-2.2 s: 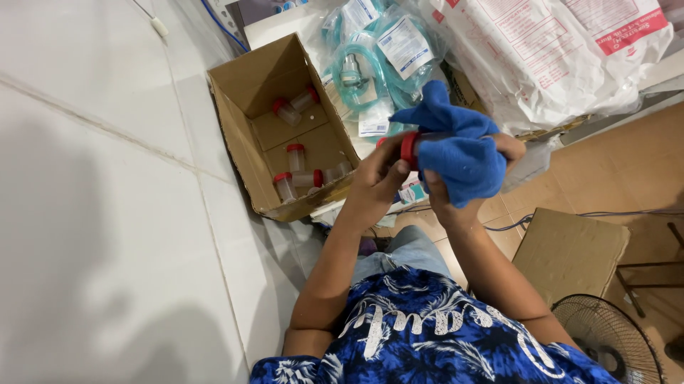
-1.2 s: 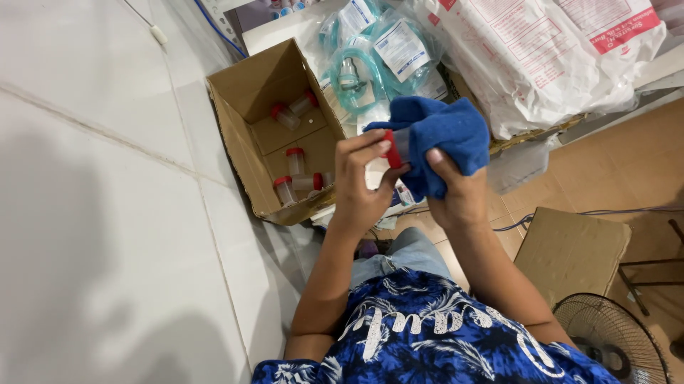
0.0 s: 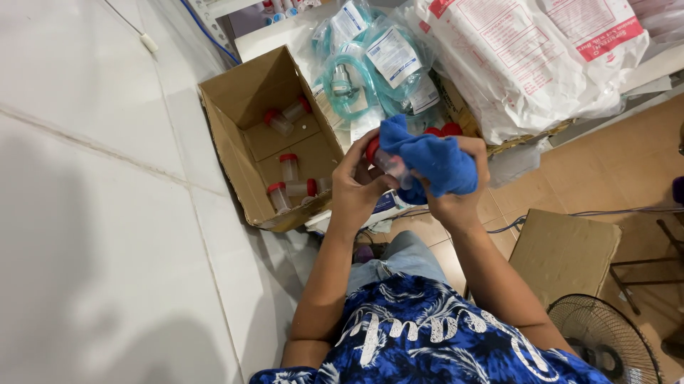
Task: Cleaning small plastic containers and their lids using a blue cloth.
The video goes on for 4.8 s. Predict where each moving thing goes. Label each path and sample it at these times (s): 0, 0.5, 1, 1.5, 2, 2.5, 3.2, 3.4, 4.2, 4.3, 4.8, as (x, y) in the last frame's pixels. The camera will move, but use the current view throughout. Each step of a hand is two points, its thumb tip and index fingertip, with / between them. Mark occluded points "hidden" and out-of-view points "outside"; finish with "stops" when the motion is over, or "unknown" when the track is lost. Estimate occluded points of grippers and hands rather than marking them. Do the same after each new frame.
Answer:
blue cloth: (432, 160) (416, 171) (414, 174) (427, 166) (416, 161) (427, 156) (422, 166) (457, 140) (440, 160) (443, 152) (453, 155)
clear plastic container with red lid: (389, 160) (376, 159) (385, 159) (397, 148) (389, 153) (381, 158) (389, 173) (389, 161) (398, 165) (403, 168) (411, 158)
left hand: (406, 184)/(382, 131) (383, 176)/(367, 131) (405, 174)/(390, 136) (397, 163)/(400, 125) (397, 165)/(392, 129) (396, 164)/(374, 126) (398, 165)/(398, 134) (404, 174)/(379, 133) (409, 183)/(398, 140) (408, 178)/(408, 143) (408, 175)/(406, 149)
right hand: (408, 167)/(441, 145) (398, 192)/(419, 152) (390, 198)/(401, 144) (399, 169)/(432, 148) (386, 181)/(401, 139) (401, 164)/(417, 130) (411, 168)/(412, 138) (454, 125)/(452, 117) (406, 166)/(435, 139) (416, 152)/(433, 130) (431, 161)/(454, 130)

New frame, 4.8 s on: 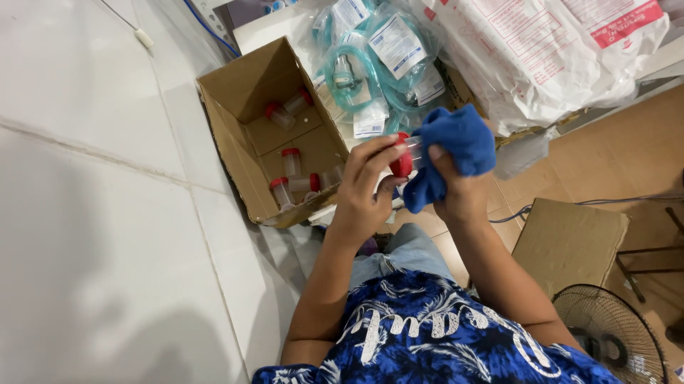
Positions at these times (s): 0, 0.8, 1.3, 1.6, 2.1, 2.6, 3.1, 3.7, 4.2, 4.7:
blue cloth: (453, 149) (444, 144) (459, 152) (409, 188) (411, 196) (405, 202) (398, 194) (403, 195) (357, 122) (276, 118)
clear plastic container with red lid: (410, 154) (400, 150) (394, 156) hidden hidden hidden hidden hidden hidden hidden
left hand: (407, 171)/(405, 144) (415, 169)/(425, 156) (395, 170)/(383, 138) (384, 178)/(385, 162) (386, 164)/(389, 168) (379, 159)/(377, 160) (370, 154)/(371, 156) (373, 157)/(373, 158) (299, 99)/(285, 93) (284, 123)/(277, 126)
right hand: (431, 156)/(454, 123) (430, 144)/(434, 125) (456, 131)/(447, 139) (385, 186)/(399, 168) (396, 190)/(400, 184) (396, 195)/(397, 193) (393, 183)/(386, 184) (394, 185)/(388, 185) (347, 130)/(349, 107) (288, 141)/(274, 102)

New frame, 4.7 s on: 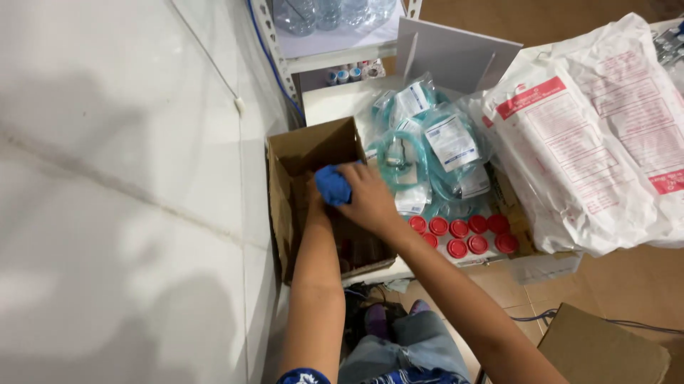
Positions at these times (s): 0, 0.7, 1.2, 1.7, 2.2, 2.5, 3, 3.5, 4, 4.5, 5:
blue cloth: (332, 185) (332, 183) (438, 181) (491, 259) (525, 304) (541, 299) (529, 292) (522, 270) (549, 292) (524, 313) (581, 278)
clear plastic container with red lid: hidden hidden (401, 195) (451, 266) (471, 287) (480, 283) (483, 276) (475, 265) (492, 279) (479, 287) (475, 270)
left hand: (325, 174)/(317, 174) (332, 173)/(328, 177) (409, 204)/(401, 175) (448, 265)/(459, 240) (487, 307)/(483, 259) (493, 304)/(492, 258) (499, 293)/(496, 257) (481, 273)/(469, 277) (507, 301)/(488, 276) (478, 298)/(496, 270) (476, 284)/(480, 247)
right hand: (339, 207)/(335, 170) (337, 201)/(336, 170) (424, 186)/(438, 138) (455, 255)/(494, 242) (477, 310)/(509, 280) (493, 304)/(544, 282) (488, 292)/(525, 281) (508, 262)/(516, 261) (509, 288)/(535, 264) (484, 329)/(518, 302) (582, 308)/(589, 266)

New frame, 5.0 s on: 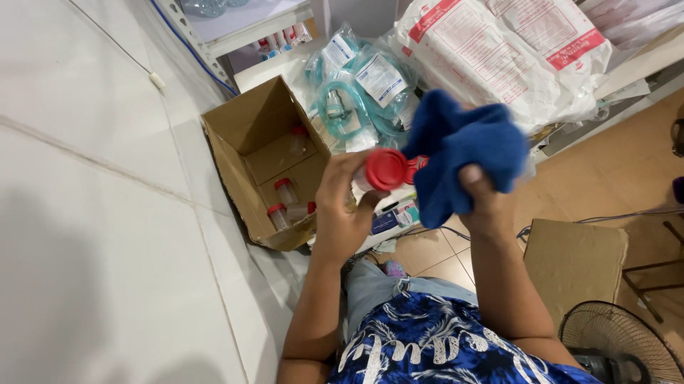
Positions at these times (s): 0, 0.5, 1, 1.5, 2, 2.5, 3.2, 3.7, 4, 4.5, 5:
blue cloth: (464, 149) (447, 156) (422, 186) (437, 164) (428, 182) (435, 201) (445, 183) (423, 196) (439, 183) (442, 192) (424, 193)
clear plastic container with red lid: (382, 171) (402, 190) (378, 172) (398, 174) (387, 176) (393, 193) (403, 186) (381, 178) (388, 182) (389, 188) (380, 176)
left hand: (391, 186)/(377, 147) (402, 195)/(401, 165) (394, 194)/(374, 144) (413, 193)/(400, 162) (391, 193)/(379, 152) (379, 216)/(383, 166) (412, 205)/(397, 161) (400, 190)/(389, 149) (407, 187)/(402, 159) (409, 193)/(406, 167) (405, 196)/(402, 166)
right hand: (467, 172)/(470, 139) (435, 161)/(453, 139) (392, 203)/(409, 160) (431, 172)/(446, 134) (403, 203)/(421, 178) (397, 217)/(422, 195) (411, 191)/(449, 165) (397, 215)/(404, 167) (415, 183)/(425, 167) (415, 197)/(424, 166) (402, 214)/(414, 175)

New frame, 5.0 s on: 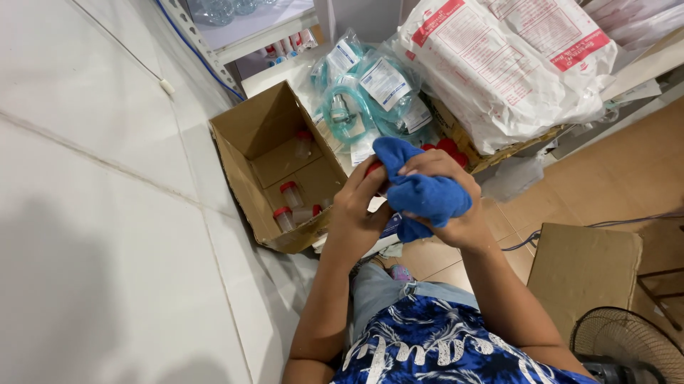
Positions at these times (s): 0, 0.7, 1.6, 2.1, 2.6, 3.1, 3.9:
blue cloth: (422, 192) (445, 178) (441, 184) (429, 185) (438, 195) (458, 167) (437, 184)
clear plastic container with red lid: (379, 176) (403, 169) (398, 184) (391, 177) (397, 185) (388, 181) (394, 180)
left hand: (405, 196)/(401, 166) (400, 194)/(384, 146) (403, 199)/(398, 179) (395, 189)/(382, 160) (402, 204)/(387, 156) (379, 197)/(374, 152) (411, 199)/(403, 158)
right hand: (401, 213)/(412, 174) (415, 186)/(437, 163) (412, 192)/(440, 165) (397, 194)/(425, 170) (414, 191)/(430, 190) (437, 164)/(467, 147) (414, 190)/(446, 172)

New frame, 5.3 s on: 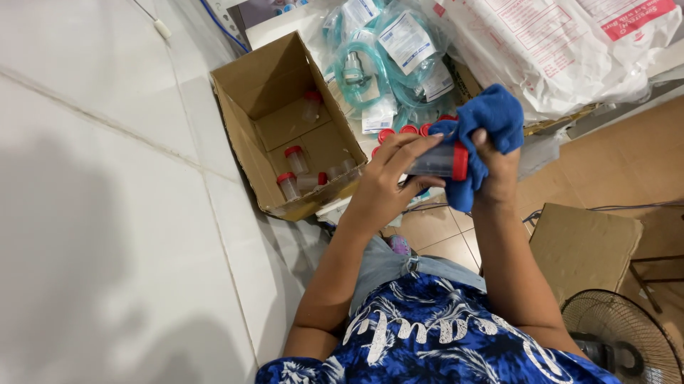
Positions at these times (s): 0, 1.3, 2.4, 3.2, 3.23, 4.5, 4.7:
blue cloth: (483, 133) (452, 179) (436, 179) (428, 182) (428, 182) (283, 134) (282, 134)
clear plastic container with red lid: (438, 160) (425, 167) (418, 158) (416, 150) stops
left hand: (448, 177)/(440, 135) (425, 180)/(420, 154) (421, 174)/(419, 152) (415, 179)/(415, 149) (415, 180)/(413, 150) (291, 97)/(292, 96) (289, 97)/(287, 93)
right hand: (483, 125)/(479, 112) (434, 176)/(447, 163) (433, 165)/(427, 168) (419, 170)/(425, 168) (420, 171)/(426, 168) (298, 149)/(280, 122) (298, 147)/(280, 121)

